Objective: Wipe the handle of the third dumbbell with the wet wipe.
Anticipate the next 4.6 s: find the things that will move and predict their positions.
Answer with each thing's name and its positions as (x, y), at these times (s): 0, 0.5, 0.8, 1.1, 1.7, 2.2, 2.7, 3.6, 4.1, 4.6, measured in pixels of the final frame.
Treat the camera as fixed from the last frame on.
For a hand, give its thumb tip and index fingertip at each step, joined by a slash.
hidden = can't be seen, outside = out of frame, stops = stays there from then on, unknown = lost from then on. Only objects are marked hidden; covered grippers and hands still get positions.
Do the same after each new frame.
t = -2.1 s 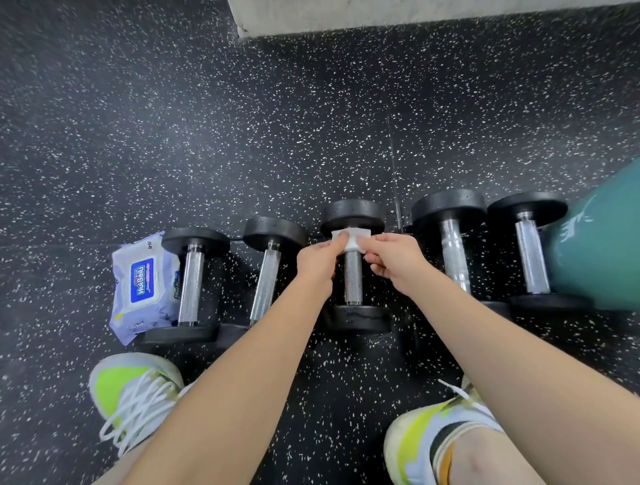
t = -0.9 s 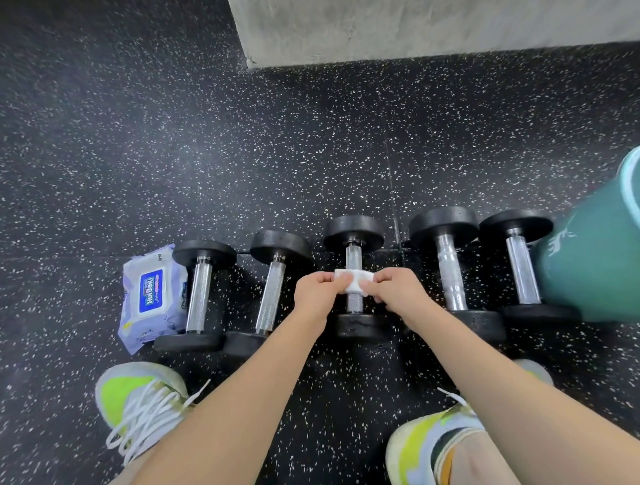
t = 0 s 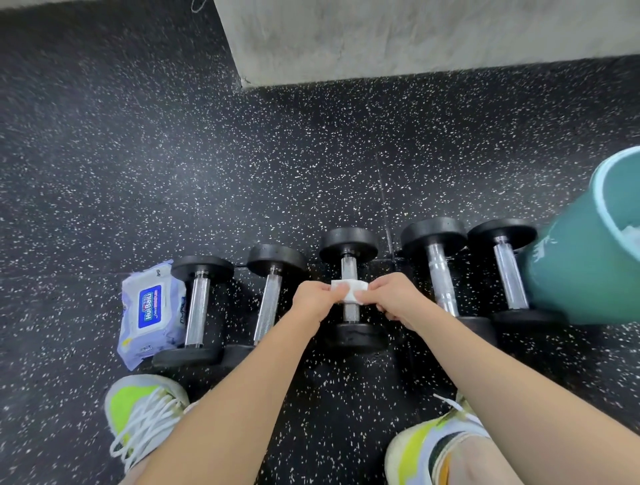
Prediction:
white wet wipe: (350, 290) (353, 310) (352, 291) (350, 267) (350, 285) (351, 312) (344, 284) (349, 319) (357, 318) (353, 323)
black dumbbell with chrome handle: (350, 290) (350, 290) (350, 290) (350, 290) (350, 290) (350, 290) (347, 290) (351, 342) (344, 353) (344, 353)
left hand: (346, 285)/(339, 294) (353, 312)/(339, 317) (349, 288)/(343, 293) (345, 261)/(339, 270) (346, 282)/(335, 299) (352, 312)/(332, 319) (340, 284)/(337, 289) (347, 318)/(361, 327) (352, 312)/(346, 326) (341, 313)/(343, 339)
right hand: (356, 296)/(364, 301) (357, 315)/(365, 316) (358, 295)/(369, 305) (355, 268)/(359, 267) (356, 289)/(362, 292) (356, 318)/(366, 319) (350, 288)/(355, 290) (353, 324)/(361, 323) (366, 322)/(367, 326) (365, 322)/(364, 334)

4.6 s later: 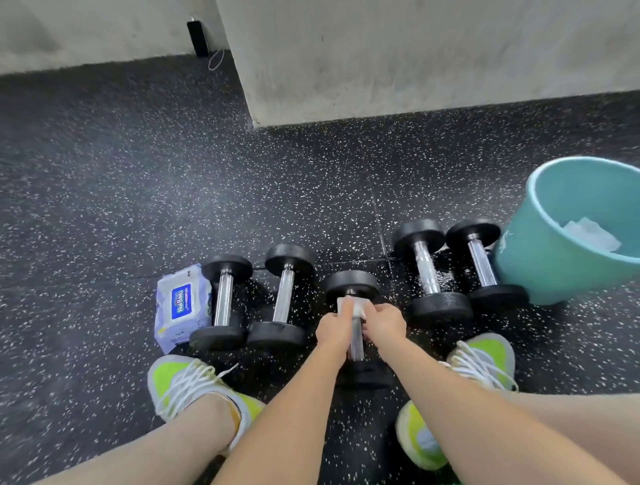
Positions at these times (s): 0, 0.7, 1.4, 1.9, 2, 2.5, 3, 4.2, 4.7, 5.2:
white wet wipe: (355, 306) (340, 318) (343, 312) (346, 307) (345, 305) (344, 307) (347, 351) (346, 306) (349, 349) (352, 335)
left hand: (345, 297)/(347, 321) (328, 345)/(328, 327) (330, 320)/(326, 299) (330, 307)/(331, 307) (334, 306)/(336, 305) (341, 302)/(339, 303) (334, 363)/(334, 353) (346, 307)/(340, 304) (342, 356)/(333, 353) (338, 336)/(344, 333)
right hand: (365, 305)/(365, 315) (357, 341)/(347, 332) (368, 327)/(363, 321) (356, 303)/(364, 308) (352, 307)/(357, 309) (347, 308)/(347, 304) (356, 356)/(355, 352) (352, 305)/(349, 300) (353, 362)/(358, 359) (361, 342)/(360, 346)

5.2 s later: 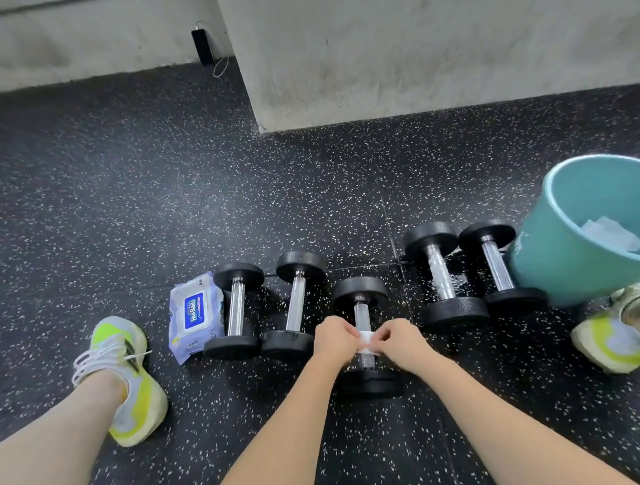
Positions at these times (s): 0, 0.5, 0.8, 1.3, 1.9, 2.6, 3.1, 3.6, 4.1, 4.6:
white wet wipe: (366, 341) (363, 310) (361, 308) (365, 347) (365, 336) (364, 311) (366, 357) (370, 354) (358, 355) (352, 357)
black dumbbell with chrome handle: (364, 336) (364, 336) (364, 336) (364, 336) (364, 336) (364, 336) (364, 336) (364, 336) (349, 336) (344, 335)
left hand: (352, 343)/(358, 339) (355, 309)/(354, 306) (357, 307)/(355, 305) (353, 352)/(355, 346) (351, 332)/(355, 333) (355, 311)/(352, 309) (351, 369)/(346, 368) (357, 366)/(347, 361) (357, 362)/(344, 360) (360, 349)/(340, 350)
right hand: (376, 348)/(375, 353) (368, 313)/(365, 311) (365, 312)/(362, 311) (376, 356)/(372, 353) (374, 340)/(369, 341) (369, 325)/(367, 303) (374, 365)/(376, 365) (373, 367)/(376, 343) (357, 369)/(359, 358) (357, 359)/(353, 359)

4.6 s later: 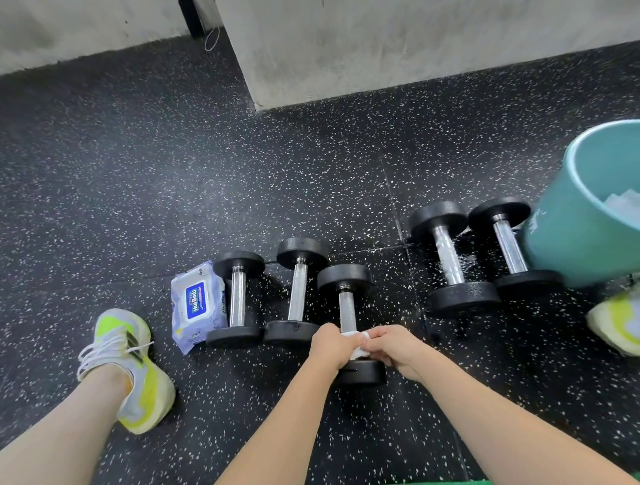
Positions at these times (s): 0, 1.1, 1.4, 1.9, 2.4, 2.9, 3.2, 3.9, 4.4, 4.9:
white wet wipe: (357, 345) (381, 343) (380, 345) (379, 328) (369, 296) (375, 319) (382, 344) (373, 308) (367, 297) (378, 333)
black dumbbell with chrome handle: (348, 323) (376, 323) stops
left hand: (364, 338)/(345, 338) (386, 338)/(392, 338) (389, 344)/(378, 351) (373, 327)/(369, 331) (361, 289)/(358, 306) (369, 321)/(356, 330) (376, 347)/(354, 352) (366, 307)/(360, 312) (361, 288)/(357, 303) (374, 331)/(362, 343)
right hand: (362, 347)/(358, 347) (385, 346)/(392, 340) (389, 355)/(394, 344) (384, 332)/(396, 336) (373, 293)/(377, 293) (383, 323)/(388, 319) (389, 349)/(397, 345) (377, 310)/(384, 305) (372, 296)/(377, 296) (389, 337)/(394, 339)

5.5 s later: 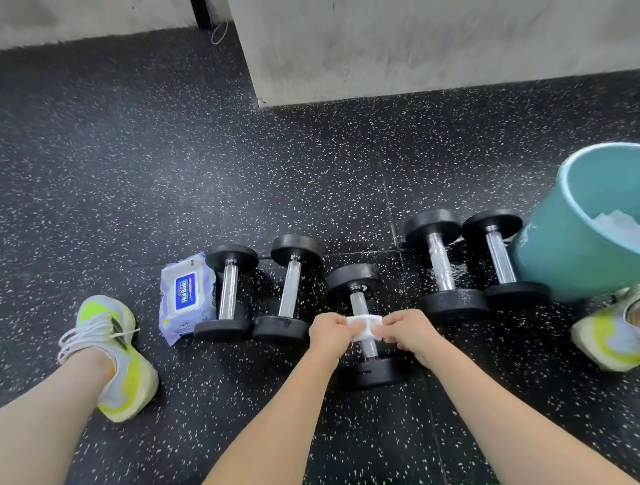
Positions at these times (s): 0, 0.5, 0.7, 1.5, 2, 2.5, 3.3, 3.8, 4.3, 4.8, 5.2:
white wet wipe: (365, 327) (360, 301) (360, 298) (370, 349) (365, 298) (368, 314) (365, 300) (363, 311) (363, 305) (370, 338) (370, 341)
left hand: (358, 326)/(348, 334) (354, 298)/(347, 304) (354, 290)/(347, 302) (371, 350)/(338, 350) (340, 277)/(356, 268) (371, 293)/(385, 283) (347, 309)/(351, 286) (339, 316)/(354, 308) (343, 304)/(349, 302) (352, 341)/(360, 337) (350, 348)/(359, 341)
right hand: (371, 331)/(378, 327) (366, 303)/(370, 300) (365, 295)/(370, 293) (378, 351)/(391, 349) (376, 293)/(373, 290) (372, 292)/(371, 292) (376, 300)/(375, 295) (377, 316)/(365, 304) (368, 306)/(366, 297) (373, 340)/(376, 334) (378, 352)/(378, 342)

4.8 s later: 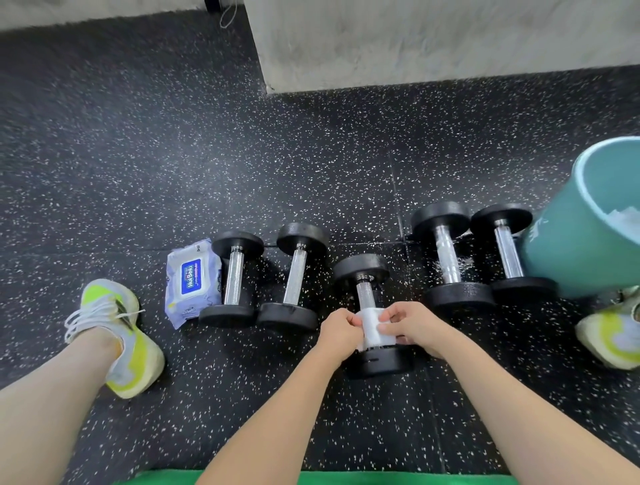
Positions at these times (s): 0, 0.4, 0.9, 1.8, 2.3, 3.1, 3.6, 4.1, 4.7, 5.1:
white wet wipe: (374, 328) (373, 330) (367, 301) (373, 326) (375, 330) (367, 293) (370, 311) (375, 330) (369, 303) (365, 293)
left hand: (355, 330)/(364, 326) (354, 337)/(363, 330) (350, 304)/(358, 295) (361, 335)/(360, 325) (359, 339)/(362, 330) (349, 300)/(355, 287) (359, 322)/(357, 309) (364, 346)/(363, 335) (360, 305)/(357, 299) (350, 300)/(353, 289)
right hand: (377, 330)/(380, 324) (381, 341)/(382, 332) (379, 305)/(372, 294) (376, 331)/(377, 319) (379, 342)/(381, 330) (377, 293)/(372, 283) (378, 314)/(377, 307) (388, 344)/(385, 337) (383, 309)/(375, 299) (375, 292)/(371, 284)

